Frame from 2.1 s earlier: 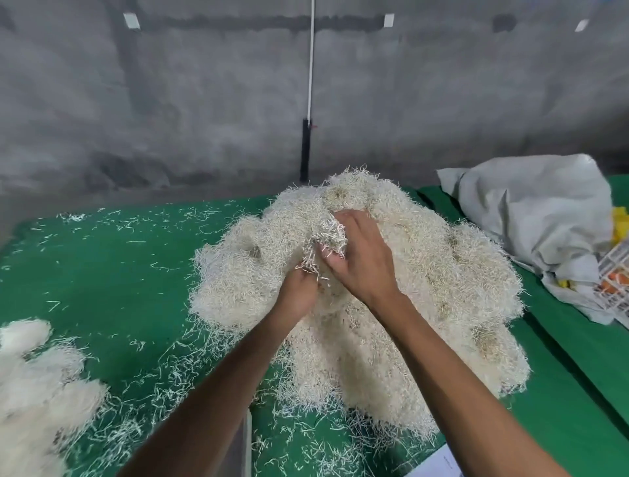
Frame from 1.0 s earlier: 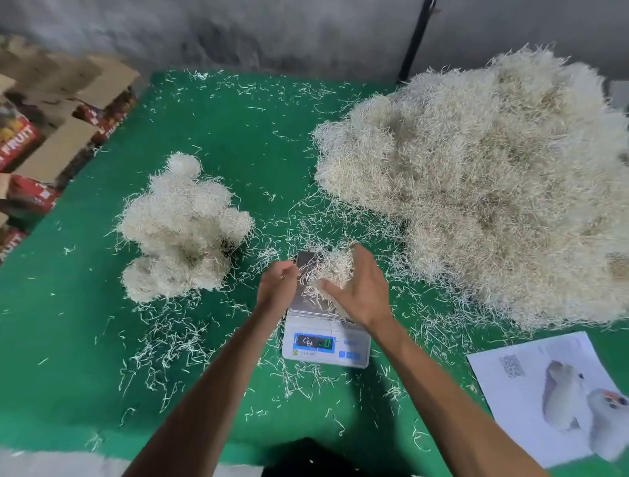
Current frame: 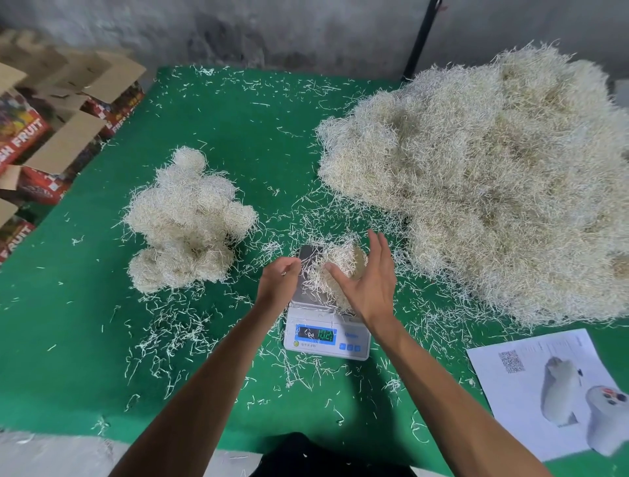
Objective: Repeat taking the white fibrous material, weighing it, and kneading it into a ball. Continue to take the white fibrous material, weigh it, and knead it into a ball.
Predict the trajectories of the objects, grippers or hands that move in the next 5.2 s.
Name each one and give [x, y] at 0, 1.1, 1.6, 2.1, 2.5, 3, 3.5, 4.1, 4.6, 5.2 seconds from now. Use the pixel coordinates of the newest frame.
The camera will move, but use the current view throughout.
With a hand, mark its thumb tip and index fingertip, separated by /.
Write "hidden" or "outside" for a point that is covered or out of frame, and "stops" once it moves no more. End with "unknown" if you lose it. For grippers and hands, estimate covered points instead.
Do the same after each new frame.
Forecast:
white fiber ball: [334, 271] [306, 222] [299, 222] [288, 227] [262, 196] [130, 198] hidden hidden hidden hidden
white fiber ball: hidden hidden hidden hidden hidden hidden hidden [434, 123] [380, 52] [313, 201]
left hand: [299, 262]/[298, 259] [322, 248]/[311, 232] unknown
right hand: [329, 260]/[375, 230] [303, 223]/[309, 203] [305, 232]/[296, 216] [276, 218]/[269, 200] [257, 192]/[259, 195] [222, 166]/[230, 168] [415, 102]/[418, 102] [446, 114]/[454, 110] [399, 22]/[403, 30] [334, 174]/[335, 181]

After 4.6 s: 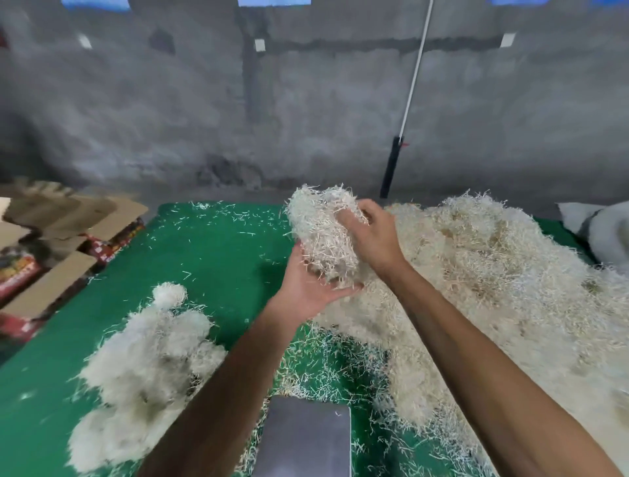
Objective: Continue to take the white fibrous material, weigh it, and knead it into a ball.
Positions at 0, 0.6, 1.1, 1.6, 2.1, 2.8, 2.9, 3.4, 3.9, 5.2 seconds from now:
white fiber ball: [325, 231] [274, 360] [296, 432] [296, 434] [294, 436] [310, 429] [285, 427] [299, 437] stops
loose tuft of white fibers: hidden hidden hidden hidden hidden hidden [353, 408] [406, 400] [392, 402] [392, 402]
left hand: [314, 233]/[339, 247] [236, 384]/[238, 395] [257, 407]/[249, 416] [259, 405]/[253, 404] [274, 407]/[251, 393] [292, 433]/[288, 395] [282, 426]/[277, 396] [320, 415]/[296, 390] [288, 405]/[270, 387] [308, 410]/[289, 374]
right hand: [337, 212]/[342, 216] [288, 342]/[298, 334] [331, 393]/[342, 404] [332, 400]/[343, 390] [316, 418]/[340, 381] [342, 429]/[334, 390] [370, 410]/[371, 379] [406, 378]/[426, 368] [360, 404]/[361, 395] [340, 424]/[347, 406]

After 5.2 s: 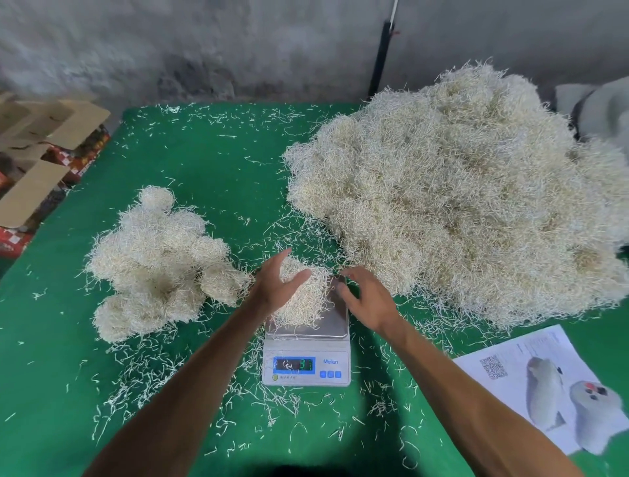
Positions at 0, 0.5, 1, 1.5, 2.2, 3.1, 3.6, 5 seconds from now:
white fiber ball: [303, 293] [321, 304] [323, 304] [323, 304] [323, 304] [323, 304] [306, 304] [245, 301]
loose tuft of white fibers: [383, 264] [386, 259] [377, 251] [384, 258] [416, 258] hidden hidden hidden
left hand: [309, 273]/[289, 249] [334, 277]/[305, 260] [348, 253]/[342, 235] [367, 241]/[368, 223] [337, 247]/[340, 240] [272, 282]/[283, 295] [265, 290]/[272, 301] [268, 321]/[257, 298]
right hand: [339, 282]/[343, 272] [365, 269]/[390, 242] [393, 262]/[395, 257] [385, 246]/[397, 228] [447, 240]/[466, 238] [350, 276]/[351, 268] [328, 288]/[343, 270] [212, 300]/[226, 285]

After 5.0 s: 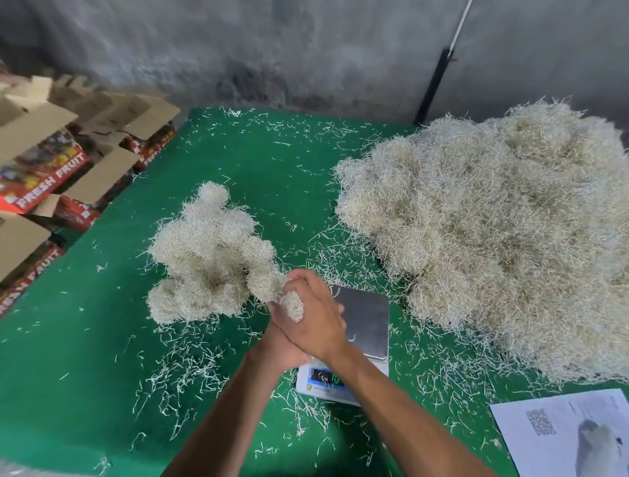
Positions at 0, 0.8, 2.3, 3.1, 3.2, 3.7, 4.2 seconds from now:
white fiber ball: [292, 306] [285, 302] [312, 252] stops
white fiber ball: hidden hidden hidden [404, 289] [395, 278] [337, 305] [339, 305]
left hand: [314, 330]/[305, 305] [304, 301]/[303, 295] [377, 292]/[384, 291] [385, 280]/[386, 284] [378, 272]/[381, 278] [312, 288]/[302, 279] [304, 299]/[301, 291]
right hand: [272, 301]/[283, 289] [278, 287]/[274, 270] [399, 298]/[414, 276] [400, 294]/[411, 273] [390, 282]/[402, 259] [335, 306]/[354, 281] [348, 297]/[373, 280]

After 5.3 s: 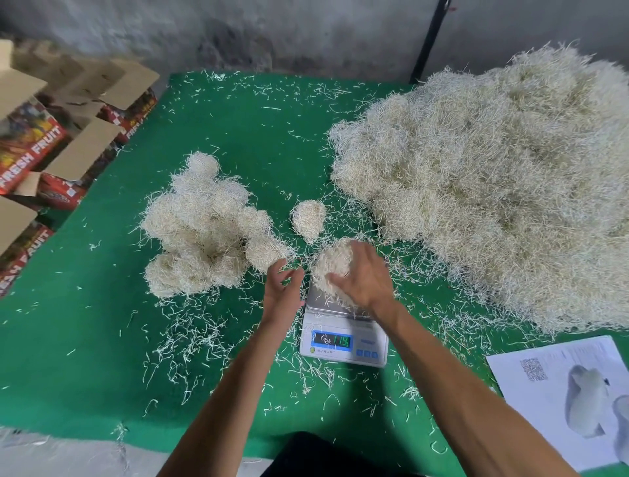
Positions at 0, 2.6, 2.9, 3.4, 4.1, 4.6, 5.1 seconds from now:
white fiber ball: [334, 269] [242, 246] [265, 249] [298, 254] [334, 269] [343, 272] [340, 285]
wisp of white fibers: hidden [393, 209] [408, 207] [435, 204] hidden hidden hidden
left hand: [301, 268]/[288, 258] [220, 245]/[238, 242] unknown
right hand: [327, 275]/[352, 245] [417, 205]/[412, 204] unknown

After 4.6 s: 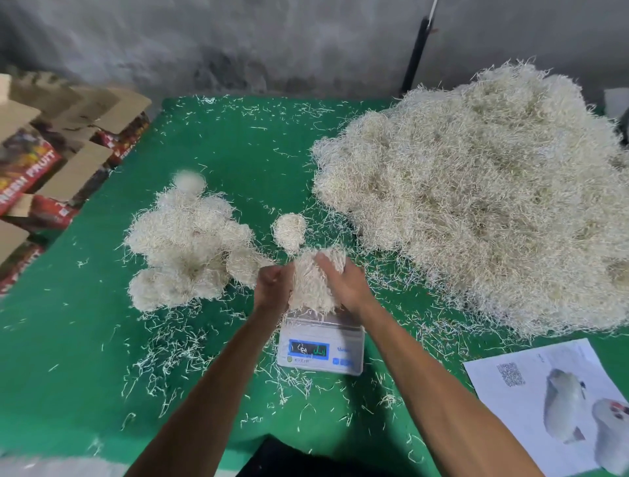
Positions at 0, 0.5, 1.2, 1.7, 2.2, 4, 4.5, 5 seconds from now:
white fiber ball: [314, 280] [313, 293] [313, 293] [303, 286] [261, 264] [255, 259] hidden hidden
left hand: [289, 265]/[290, 281] [280, 278]/[279, 296] [276, 280]/[279, 288] [283, 284]/[295, 279] [266, 266]/[275, 265] unknown
right hand: [317, 252]/[337, 260] [346, 255]/[362, 258] [348, 263]/[364, 261] [304, 268]/[320, 256] [244, 257]/[257, 237] [252, 254]/[256, 238] [301, 257]/[306, 241] [381, 219]/[394, 196]

